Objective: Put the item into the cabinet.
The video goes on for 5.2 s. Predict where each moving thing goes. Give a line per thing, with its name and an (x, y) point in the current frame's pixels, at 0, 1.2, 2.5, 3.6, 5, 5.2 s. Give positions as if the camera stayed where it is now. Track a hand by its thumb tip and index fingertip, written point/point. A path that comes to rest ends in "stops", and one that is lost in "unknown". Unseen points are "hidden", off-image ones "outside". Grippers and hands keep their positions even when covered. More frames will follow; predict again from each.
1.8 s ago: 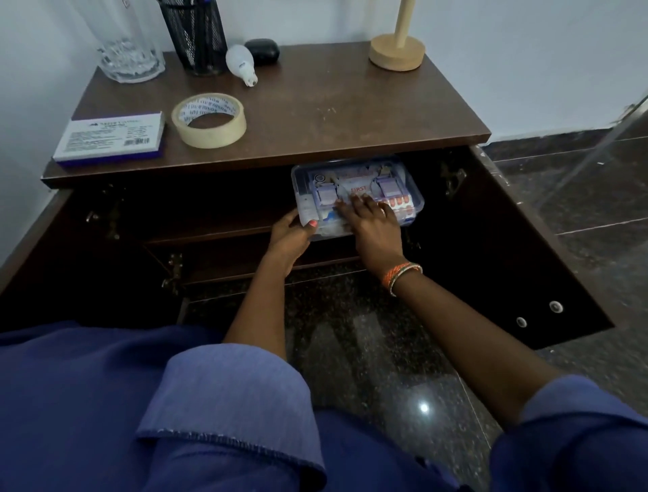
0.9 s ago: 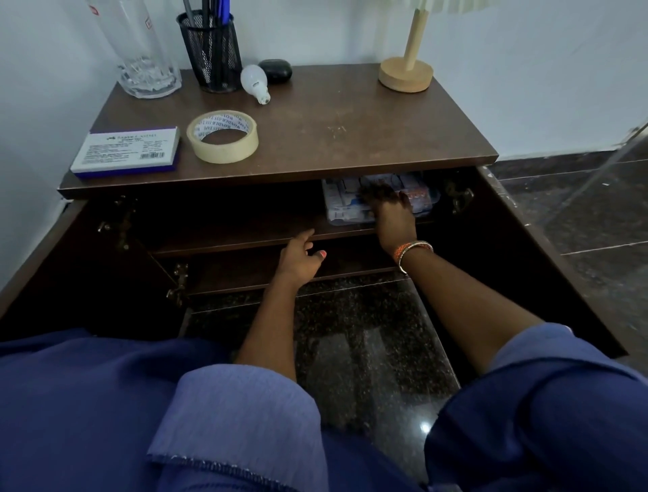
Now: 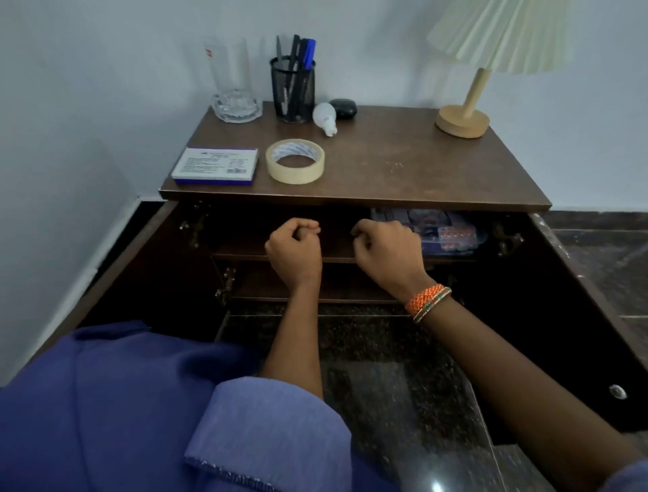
white and purple carton: (216, 165) (217, 166) (330, 239) (337, 232) stops
left hand: (302, 231)/(318, 222) (174, 199)/(174, 187) (308, 276)/(291, 247) (312, 282)/(300, 254) (267, 234)/(252, 179) (266, 241)/(246, 184)
right hand: (360, 234)/(355, 230) (210, 185)/(226, 156) (330, 258)/(333, 222) (340, 251)/(333, 232) (305, 172)/(293, 168) (303, 180)/(294, 173)

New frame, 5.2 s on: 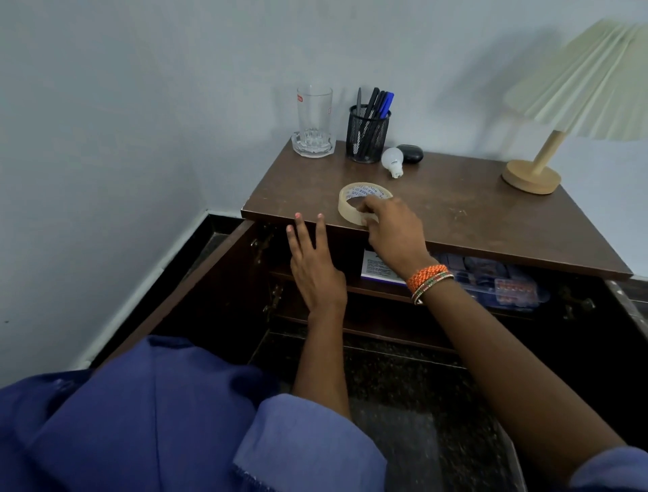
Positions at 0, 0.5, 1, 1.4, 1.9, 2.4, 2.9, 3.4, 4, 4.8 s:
roll of beige tape: (364, 203) (342, 289) (327, 266) (331, 259) (339, 255) stops
white light bulb: (393, 161) (393, 161) (393, 161) (393, 161) (393, 161) (393, 161) (393, 161) (393, 161) (391, 160) (377, 175)
left hand: (324, 267)/(315, 212) (327, 325)/(296, 275) (322, 305)/(301, 265) (317, 312)/(302, 272) (322, 311)/(303, 273) (324, 310)/(303, 273) (316, 274)/(320, 274) (338, 217)/(332, 197) (335, 219)/(340, 215) (338, 207)/(346, 204)
right hand: (368, 216)/(360, 208) (361, 308)/(345, 296) (339, 279)/(329, 267) (339, 273)/(333, 263) (349, 285)/(337, 260) (343, 292)/(338, 259) (332, 275)/(322, 264) (384, 183)/(396, 165) (391, 171)/(406, 155) (373, 193)/(399, 171)

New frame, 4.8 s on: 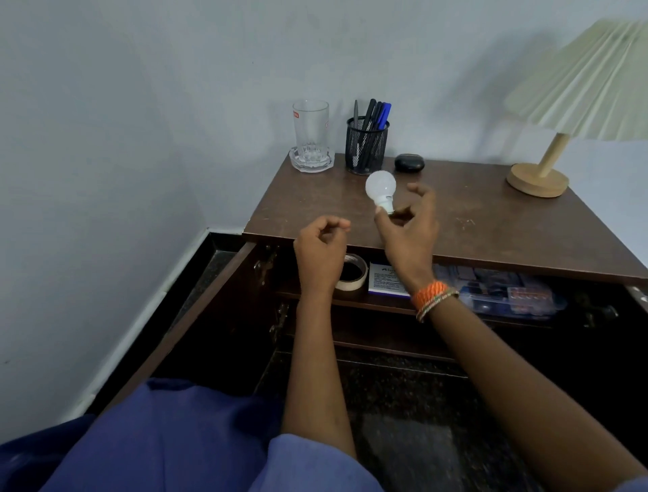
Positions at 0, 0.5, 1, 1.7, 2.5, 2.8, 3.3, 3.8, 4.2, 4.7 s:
white light bulb: (381, 190) (351, 270) (309, 273) (298, 259) stops
brown cabinet door: (613, 375) (613, 375) (613, 375) (613, 375) (613, 375) (613, 375) (613, 375) (613, 375) (613, 375) outside
left hand: (342, 226)/(351, 223) (347, 277)/(353, 282) (298, 297)/(302, 294) (264, 310)/(281, 307) (266, 308)/(283, 307) (266, 308)/(282, 307) (271, 300)/(287, 298) (411, 280)/(423, 292) outside (623, 411)/(605, 389)
right hand: (377, 209)/(404, 185) (339, 287)/(363, 267) (306, 284)/(314, 282) (294, 266)/(314, 259) (291, 268)/(315, 256) (292, 269)/(315, 257) (297, 274)/(306, 272) (417, 264)/(419, 269) outside outside

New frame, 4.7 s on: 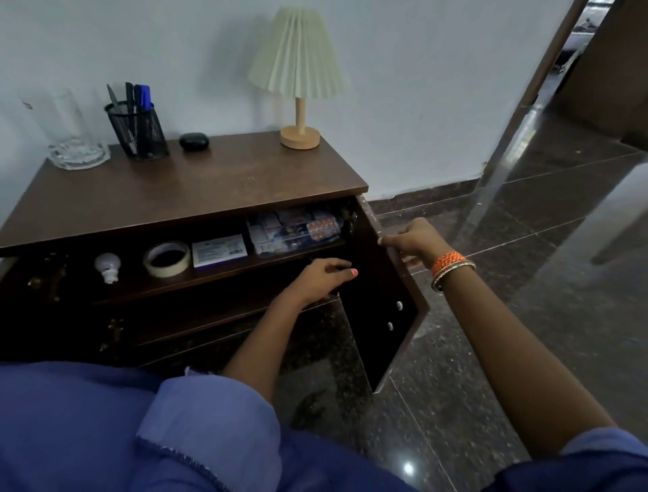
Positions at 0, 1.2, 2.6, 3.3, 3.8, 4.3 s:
brown cabinet door: (383, 289) (285, 259) (163, 289) stops
brown cabinet door: (35, 320) (35, 320) outside (104, 361) (142, 307) (149, 284)
left hand: (357, 268)/(354, 262) (209, 258)/(211, 258) outside (100, 387)/(104, 385) (191, 277)/(194, 289) (209, 254)/(201, 252)
right hand: (377, 241)/(392, 249) (245, 255)/(246, 257) outside/(11, 324) (53, 347)/(63, 337) (182, 263)/(190, 262) (246, 238)/(246, 238)

